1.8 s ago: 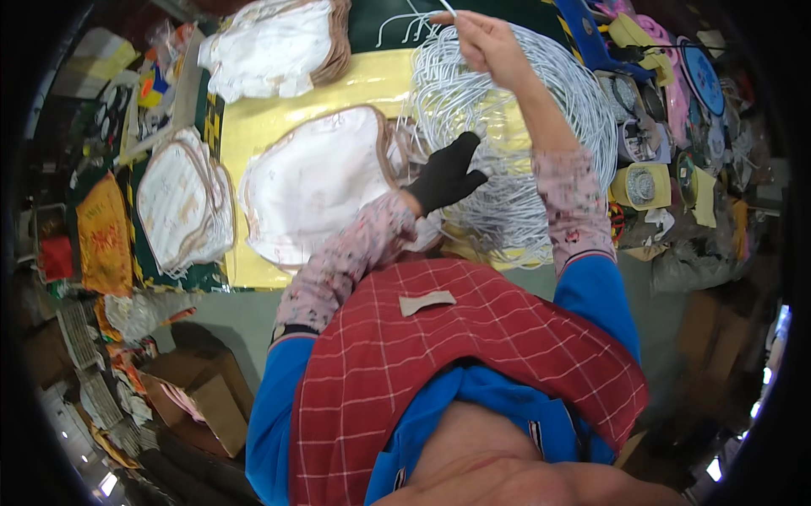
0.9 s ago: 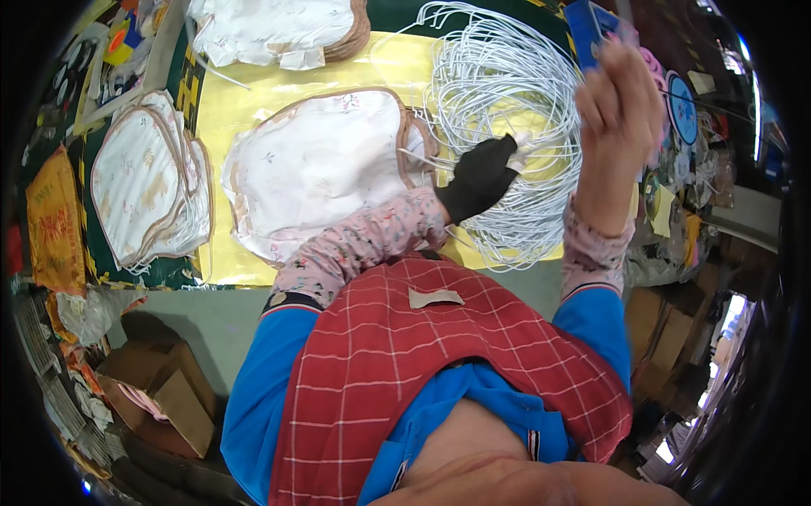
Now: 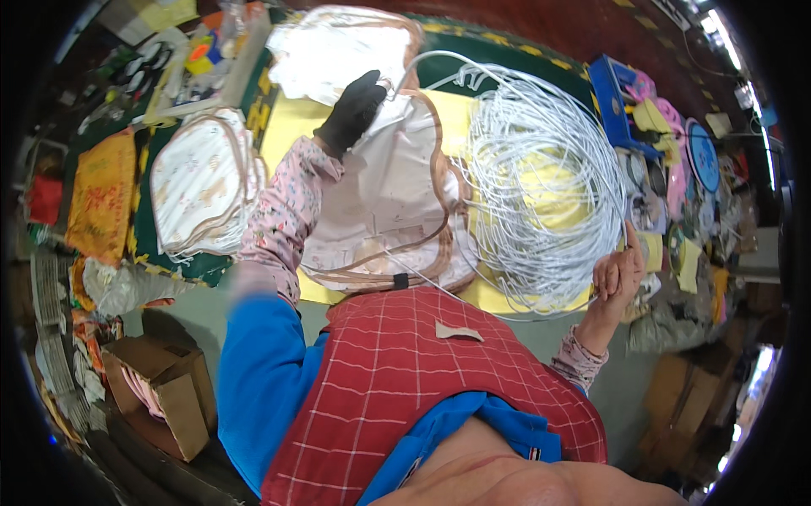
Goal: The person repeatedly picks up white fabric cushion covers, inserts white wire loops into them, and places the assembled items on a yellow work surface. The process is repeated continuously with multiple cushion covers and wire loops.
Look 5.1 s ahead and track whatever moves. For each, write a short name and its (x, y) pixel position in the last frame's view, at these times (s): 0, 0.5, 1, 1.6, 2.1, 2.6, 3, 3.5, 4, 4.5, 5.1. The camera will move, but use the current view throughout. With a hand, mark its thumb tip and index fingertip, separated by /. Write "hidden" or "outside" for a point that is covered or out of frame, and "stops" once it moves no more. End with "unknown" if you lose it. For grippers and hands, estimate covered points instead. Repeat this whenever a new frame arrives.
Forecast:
white wire loop: (596, 158) (614, 210) (618, 238) (611, 243) hidden hidden hidden hidden hidden hidden hidden
white wire loop: hidden hidden hidden hidden hidden hidden (605, 207) (669, 176) (647, 258) (636, 149) (664, 265)
white cushion cover with brown trim: (387, 183) (348, 190) (458, 156) (472, 170) (390, 159) (157, 118) (201, 180) stops
left hand: (378, 101)/(385, 84) (315, 113)/(321, 93) (340, 129)/(338, 95) (352, 135)/(361, 110) (257, 211)/(265, 196) (148, 204)/(141, 196) (298, 197)/(293, 174) (506, 285)/(518, 275) (510, 311)/(529, 309) (576, 282)/(585, 292) (549, 314)/(564, 312)
right hand: (630, 251)/(622, 222) (628, 258)/(618, 228) (617, 256)/(613, 217) (571, 244)/(563, 219) (565, 159)/(533, 186) (584, 181)/(581, 178) (607, 202)/(604, 200) (669, 214)/(657, 173) (682, 187)/(661, 145) (616, 72)/(591, 63) (646, 113)/(625, 93)

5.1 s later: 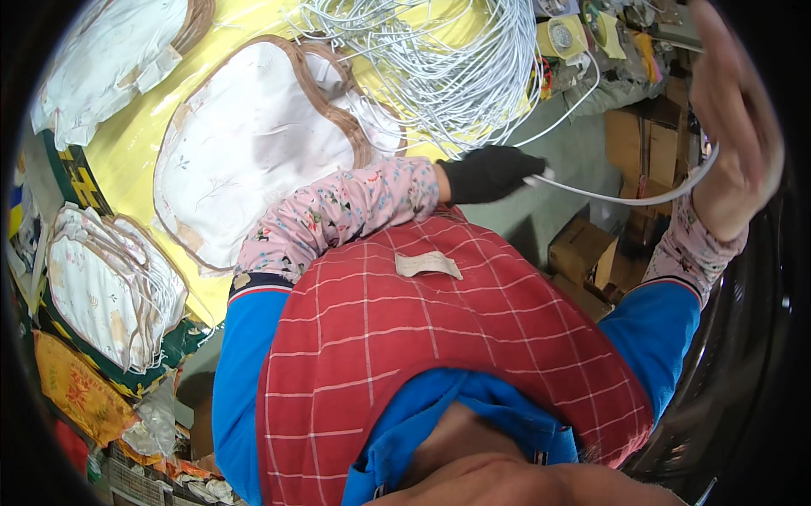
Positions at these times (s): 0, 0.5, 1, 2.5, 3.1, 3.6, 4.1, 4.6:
white wire loop: (697, 177) (595, 76) (610, 29) (693, 229) hidden hidden hidden hidden
white cushion cover with brown trim: (251, 145) (251, 145) (251, 145) (307, 64) (348, 95) (295, 121) (66, 210) (102, 303)
left hand: (530, 180)/(547, 173) (568, 191)/(580, 177) (363, 179)/(378, 161) (193, 454)/(123, 505) (312, 169)/(228, 85) (192, 291)/(172, 266) (131, 384)/(127, 370) (175, 218)/(151, 206)

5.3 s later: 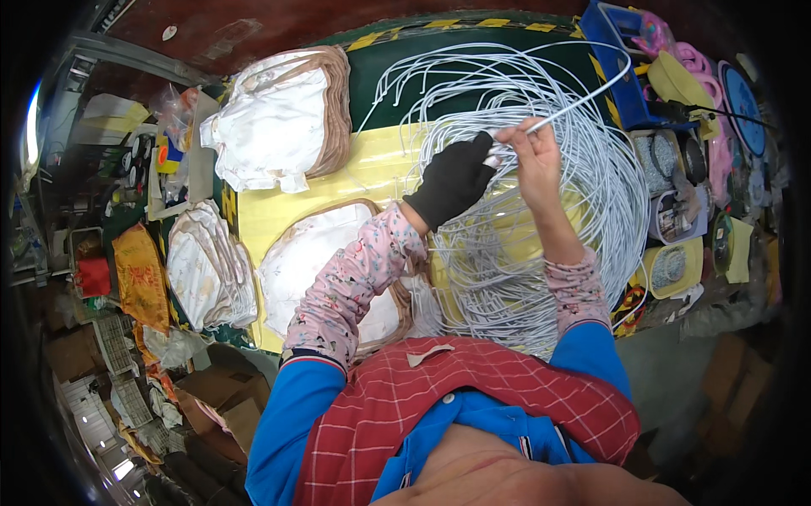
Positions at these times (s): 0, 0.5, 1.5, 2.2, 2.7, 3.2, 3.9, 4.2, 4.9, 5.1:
white wire loop: (621, 70) (632, 89) (496, 221) (478, 340) (344, 397) (383, 425) hidden hidden hidden hidden
white cushion cover with brown trim: (310, 259) (310, 259) (346, 278) (329, 246) (239, 305) (340, 293) (341, 269) (279, 200) (165, 247) (203, 266)
left hand: (499, 166)/(494, 139) (510, 183)/(517, 175) (350, 260)/(356, 246) (253, 229)/(252, 218) (275, 389)/(268, 393) (242, 375)/(216, 372) (197, 347)/(170, 337) (196, 325)/(198, 312) (178, 307)/(161, 303) (304, 280)/(294, 261)
right hand: (518, 134)/(518, 122) (636, 50)/(616, 47) (524, 260)/(519, 230) (534, 425)/(535, 385) (414, 403)/(393, 374) (399, 402)/(392, 377) (401, 465)/(396, 445) (386, 352)/(377, 338) (552, 274)/(547, 268) (592, 318)/(591, 312)

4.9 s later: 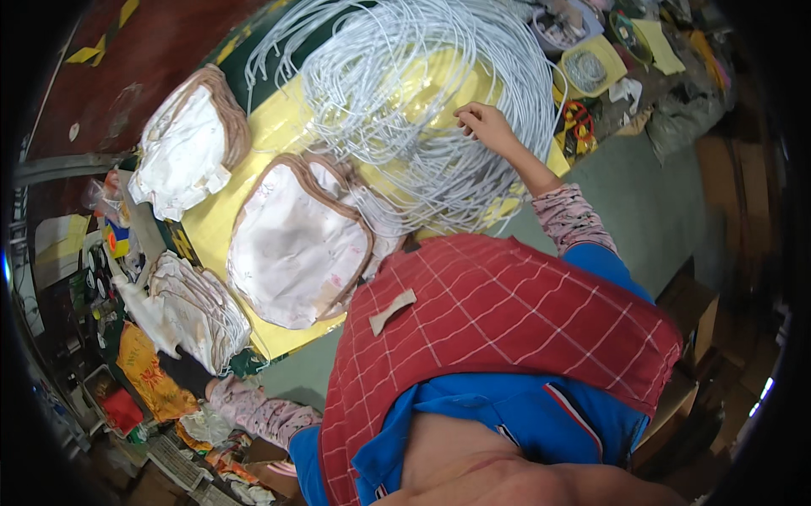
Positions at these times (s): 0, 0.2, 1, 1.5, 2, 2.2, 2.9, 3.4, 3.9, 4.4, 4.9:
white wire loop: hidden (559, 112) (541, 122) (464, 58) (477, 66) (374, 45) (327, 68) (313, 102) (321, 251) (274, 246) (329, 222)
white cushion cover with brown trim: (150, 314) (188, 314) stops
white cushion cover with brown trim: (298, 240) (298, 240) (298, 240) (298, 240) (298, 240) (298, 240) (264, 213) (240, 231) (259, 238) (255, 237) (253, 194)
left hand: (174, 345)/(160, 351) (264, 248)/(248, 236) (403, 204)/(402, 187) (434, 228)/(442, 216) (466, 278)/(474, 253) (369, 201)/(371, 183) (205, 192)/(198, 181) (178, 249)/(168, 242) (201, 294)/(170, 296) (193, 284)/(180, 268) (195, 297)/(163, 282)
right hand: (468, 112)/(462, 112) (537, 134)/(533, 132) (550, 131)/(530, 123) outside outside (395, 50)/(384, 45) (453, 114)/(428, 93) (469, 123)/(431, 100) (345, 233)/(292, 221) (323, 237)/(290, 241) (338, 222)/(307, 189)

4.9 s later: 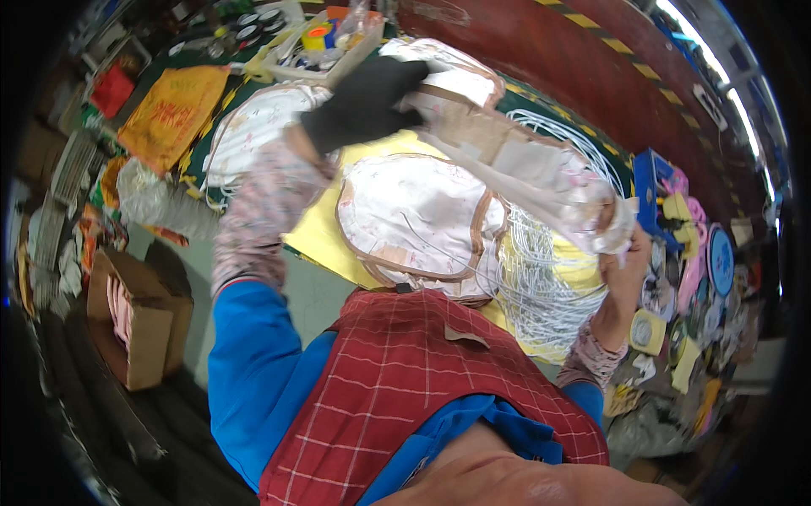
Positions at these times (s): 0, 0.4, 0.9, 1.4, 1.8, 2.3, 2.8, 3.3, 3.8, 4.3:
white wire loop: hidden hidden hidden hidden hidden (604, 279) (643, 201) (597, 160) (636, 155) (664, 133)
white cushion cover with brown trim: (520, 164) (431, 100) (253, 63) (267, 138) stops
left hand: (442, 135)/(446, 100) (307, 121)/(314, 114) (245, 102)/(234, 90) (541, 242)/(548, 225) (522, 292)/(540, 274) (518, 289)/(538, 279) (527, 277)/(532, 268) (471, 235)/(483, 228) (485, 246)/(491, 246) (477, 271)/(489, 272)
right hand: (585, 228)/(590, 202) (549, 190)/(527, 197) (590, 235)/(584, 233) (561, 228)/(569, 237) (562, 280)/(564, 275) (600, 279)/(602, 288) (633, 217)/(628, 205) (613, 142)/(594, 133) (641, 160)/(628, 139) (670, 145)/(647, 122)

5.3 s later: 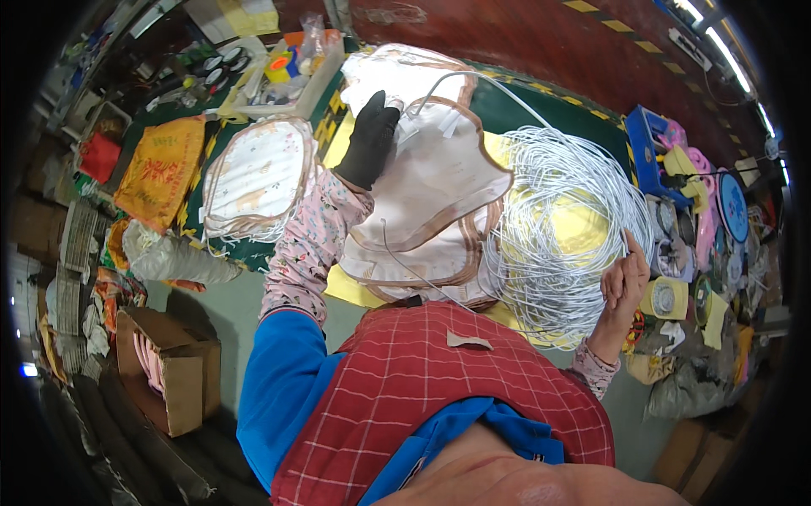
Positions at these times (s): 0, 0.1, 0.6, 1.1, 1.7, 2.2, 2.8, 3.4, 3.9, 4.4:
white wire loop: (570, 145) (568, 153) (617, 221) (542, 205) hidden hidden hidden hidden hidden hidden
white wire loop: hidden hidden hidden hidden hidden hidden hidden (631, 195) (594, 166) (586, 161)
white cushion cover with brown trim: (431, 171) (430, 173) (470, 179) (485, 200) (456, 208) (399, 136) (245, 115) (259, 178) stops
white cushion cover with brown trim: (424, 257) (424, 257) (424, 257) (424, 257) (424, 257) (424, 257) (424, 257) (424, 257) (424, 257) (409, 216)
left hand: (393, 121)/(398, 106) (388, 122)/(392, 105) (432, 133)/(440, 116) (459, 159)/(459, 137) (370, 189)/(379, 175) (289, 165)/(298, 155) (252, 165)/(238, 151) (479, 268)/(481, 252) (546, 291)/(555, 276) (439, 192)/(443, 179)
right hand: (633, 254)/(622, 231) (633, 258)/(620, 233) (601, 239)/(590, 203) (550, 229)/(540, 216) (520, 224)/(518, 204) (540, 137)/(517, 141) (595, 245)/(603, 249) (614, 244)/(620, 239) (588, 190)/(571, 182) (603, 194)/(598, 181)

